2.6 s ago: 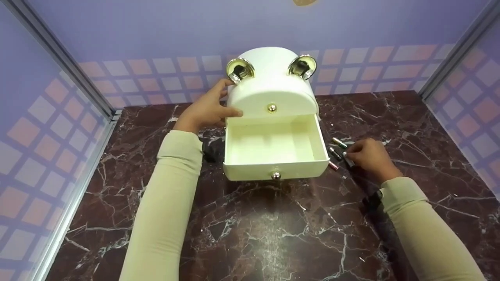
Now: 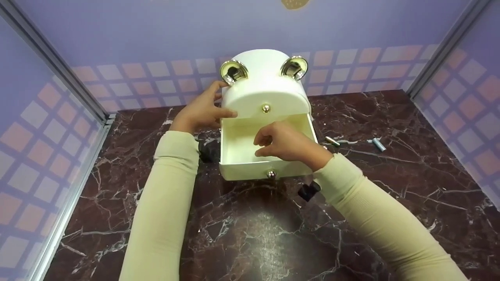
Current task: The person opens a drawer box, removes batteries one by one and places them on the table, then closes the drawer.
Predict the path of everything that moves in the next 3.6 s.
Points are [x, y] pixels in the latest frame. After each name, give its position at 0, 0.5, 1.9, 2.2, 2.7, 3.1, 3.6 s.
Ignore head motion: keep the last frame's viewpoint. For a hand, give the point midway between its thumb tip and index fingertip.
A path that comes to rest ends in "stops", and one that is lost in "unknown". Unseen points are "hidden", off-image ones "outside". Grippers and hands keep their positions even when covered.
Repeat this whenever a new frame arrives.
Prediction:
right hand: [253, 148] [247, 155] [247, 166] [245, 166] [244, 166] [245, 161] [243, 154]

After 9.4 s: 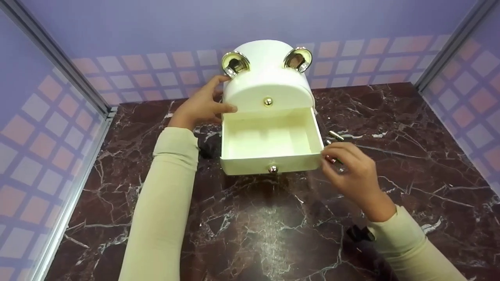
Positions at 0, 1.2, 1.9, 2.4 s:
cream drawer with gold knob: [273, 145] [272, 145] [270, 133] [270, 124]
right hand: [319, 153] [266, 167] [265, 148] [264, 133]

